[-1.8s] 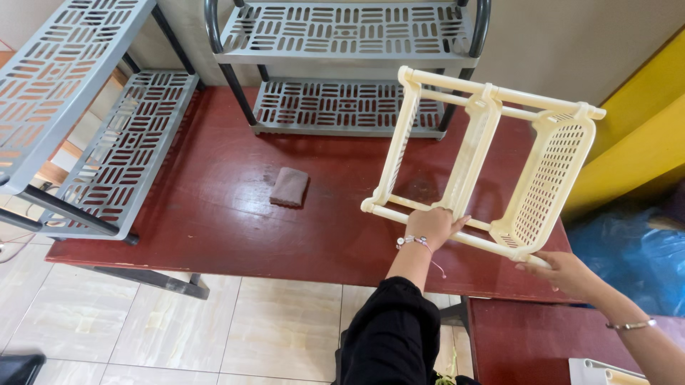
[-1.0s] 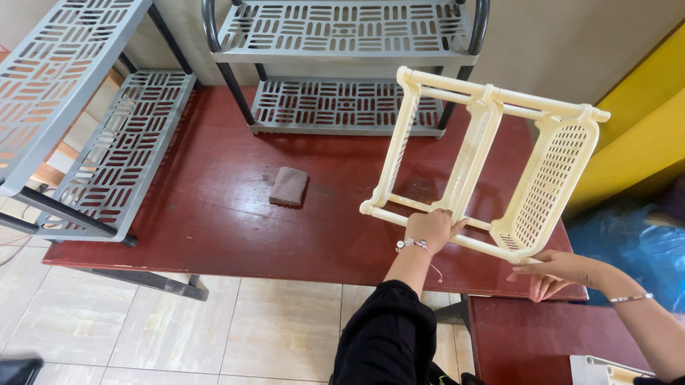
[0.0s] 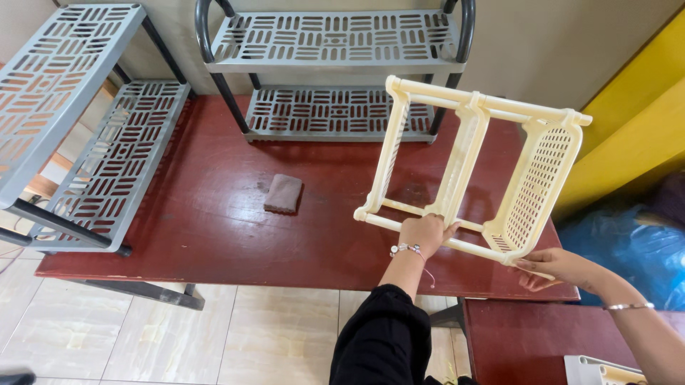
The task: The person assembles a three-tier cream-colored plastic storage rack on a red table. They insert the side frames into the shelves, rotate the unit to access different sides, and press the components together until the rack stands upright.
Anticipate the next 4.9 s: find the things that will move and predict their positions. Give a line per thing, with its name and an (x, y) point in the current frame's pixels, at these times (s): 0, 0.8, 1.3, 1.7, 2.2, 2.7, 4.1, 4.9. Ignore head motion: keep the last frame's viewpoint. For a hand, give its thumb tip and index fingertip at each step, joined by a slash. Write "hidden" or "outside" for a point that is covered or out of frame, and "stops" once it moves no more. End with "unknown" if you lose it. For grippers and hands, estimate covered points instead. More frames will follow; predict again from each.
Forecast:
cream three-tier plastic rack: (468, 169) (466, 168) (459, 178) (456, 186) (455, 190) (455, 190) (455, 187) (442, 178)
short cream plastic peg: (538, 273) (598, 254) (574, 209) (563, 228) (601, 296) outside hidden hidden
left hand: (461, 224)/(437, 233) (461, 224)/(438, 232) (442, 246)/(423, 237) (458, 233)/(444, 217) (523, 291)/(522, 274) (580, 377)/(610, 346) (508, 204)/(506, 202) (451, 226)/(429, 198)
right hand: (520, 261)/(517, 267) (582, 253)/(591, 261) (530, 213)/(573, 201) (523, 220)/(563, 215) (581, 292)/(599, 296) outside (546, 232)/(557, 215) (483, 207)/(484, 201)

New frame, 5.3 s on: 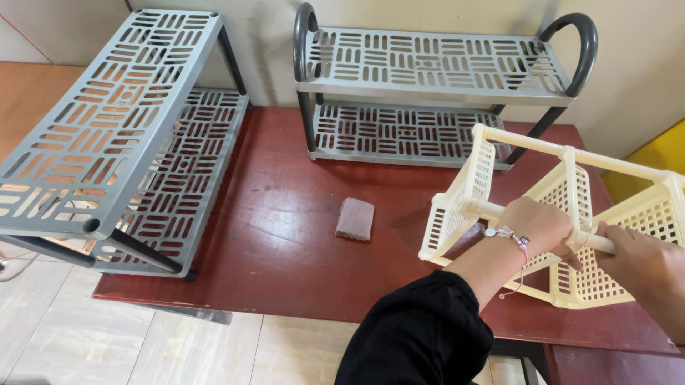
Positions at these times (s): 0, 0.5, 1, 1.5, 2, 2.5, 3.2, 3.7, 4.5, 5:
cream three-tier plastic rack: (562, 216) (564, 215) (567, 221) (576, 215) (577, 217) (581, 220) (571, 226) stops
left hand: (575, 279)/(542, 245) (553, 232)/(551, 236) (546, 226)/(541, 231) (550, 221)/(544, 226) (547, 220)/(540, 227) (550, 233)/(551, 232) (592, 172)/(545, 170) (558, 149)/(534, 173) stops
right hand: (593, 237)/(601, 233) (605, 255)/(608, 249) (593, 251)/(595, 247) (600, 229)/(606, 217) (603, 245)/(600, 230) (636, 237)/(621, 203) (571, 180)/(570, 173) (554, 177)/(569, 168) (567, 180)/(578, 176) (581, 172)/(578, 168)

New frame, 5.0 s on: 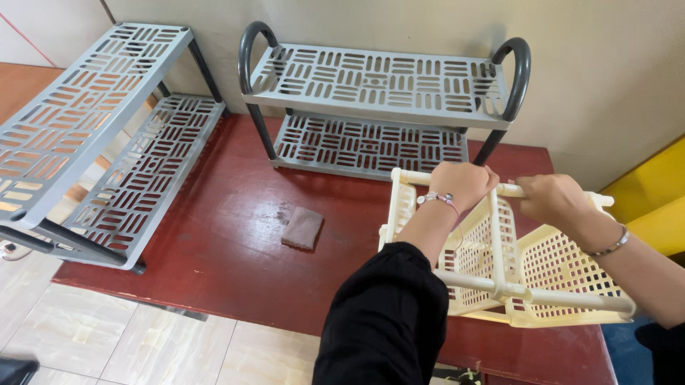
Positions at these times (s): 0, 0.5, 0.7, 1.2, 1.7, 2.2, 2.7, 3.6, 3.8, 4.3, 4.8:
left hand: (488, 170)/(472, 191) (489, 174)/(474, 198) (489, 174)/(474, 197) (486, 176)/(473, 191) (477, 173)/(463, 193) (476, 172)/(461, 193) (480, 170)/(464, 193) (493, 136)/(480, 125) (425, 174)/(403, 150) (418, 261)/(391, 209) (478, 251)/(469, 213)
right hand: (521, 192)/(518, 188) (516, 210)/(525, 206) (520, 203)/(525, 203) (526, 199)/(525, 197) (524, 193)/(524, 187) (519, 192)/(520, 187) (512, 192)/(517, 186) (518, 188)/(528, 186) (527, 188)/(533, 179) (538, 206)/(550, 170) (487, 288)/(501, 233)

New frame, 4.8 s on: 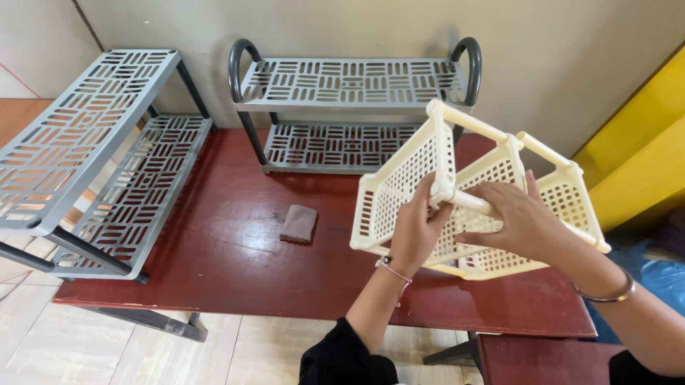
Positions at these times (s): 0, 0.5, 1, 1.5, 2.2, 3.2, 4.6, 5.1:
cream three-tier plastic rack: (471, 198) (440, 195) (482, 199) (496, 196) (486, 182) (479, 190) (493, 174) (486, 174)
left hand: (452, 206)/(441, 175) (517, 200)/(531, 189) (438, 213)/(391, 183) (423, 191)/(424, 187) (435, 198)/(435, 200) (476, 214)/(475, 218) (476, 197)/(476, 198) (462, 190)/(457, 193)
right hand: (464, 237)/(470, 191) (512, 206)/(511, 203) (548, 207)/(551, 210) (454, 208)/(447, 173) (467, 191)/(432, 170) (516, 204)/(485, 190) (507, 189)/(476, 167) (496, 197)/(464, 168)

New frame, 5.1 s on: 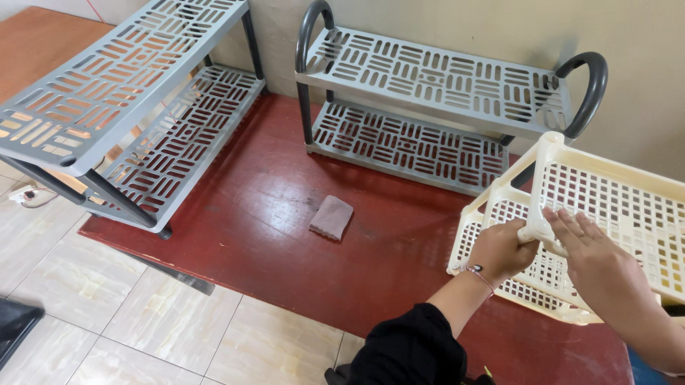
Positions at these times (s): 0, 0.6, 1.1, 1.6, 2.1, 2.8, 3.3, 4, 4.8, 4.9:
cream three-tier plastic rack: (578, 227) (571, 222) (575, 227) (579, 226) (589, 222) (528, 204) (536, 206) (530, 206) (521, 208) (522, 210)
left hand: (540, 237)/(532, 237) (536, 231)/(534, 226) (526, 228)/(525, 228) (527, 227)/(525, 228) (549, 248)/(545, 202) (584, 220)/(598, 211) (586, 220)/(604, 208) (574, 217)/(594, 204) (566, 216)/(582, 196) (565, 217)/(581, 200)

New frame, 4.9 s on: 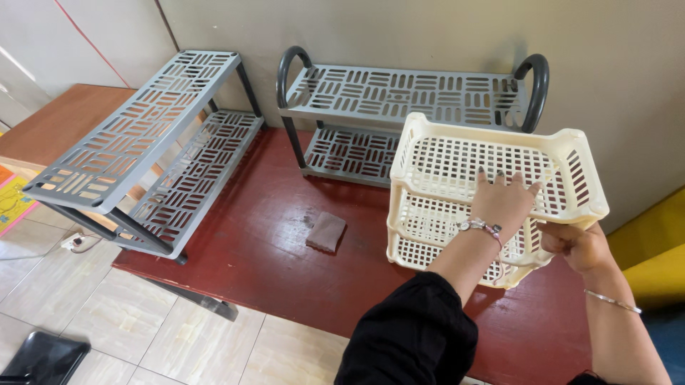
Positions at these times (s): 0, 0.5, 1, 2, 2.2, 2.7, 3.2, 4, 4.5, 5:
cream three-tier plastic rack: (488, 198) (493, 191) (489, 190) (490, 192) (490, 195) (481, 191) (471, 190) (463, 189) (464, 186) (466, 192)
left hand: (523, 199)/(538, 182) (529, 204)/(539, 182) (526, 201)/(539, 183) (533, 212)/(536, 179) (584, 256)/(553, 224) (598, 237)/(566, 225) (577, 221)/(552, 220) (518, 205)/(511, 193) (502, 205)/(512, 183) (506, 200)/(509, 184)
right hand: (547, 227)/(549, 217) (563, 203)/(569, 197) (550, 226)/(550, 213) (553, 225)/(549, 219) (554, 230)/(555, 221) (545, 216)/(559, 214) (541, 212)/(532, 217) (529, 215)/(522, 218) (523, 211)/(521, 220) (542, 203)/(540, 203)

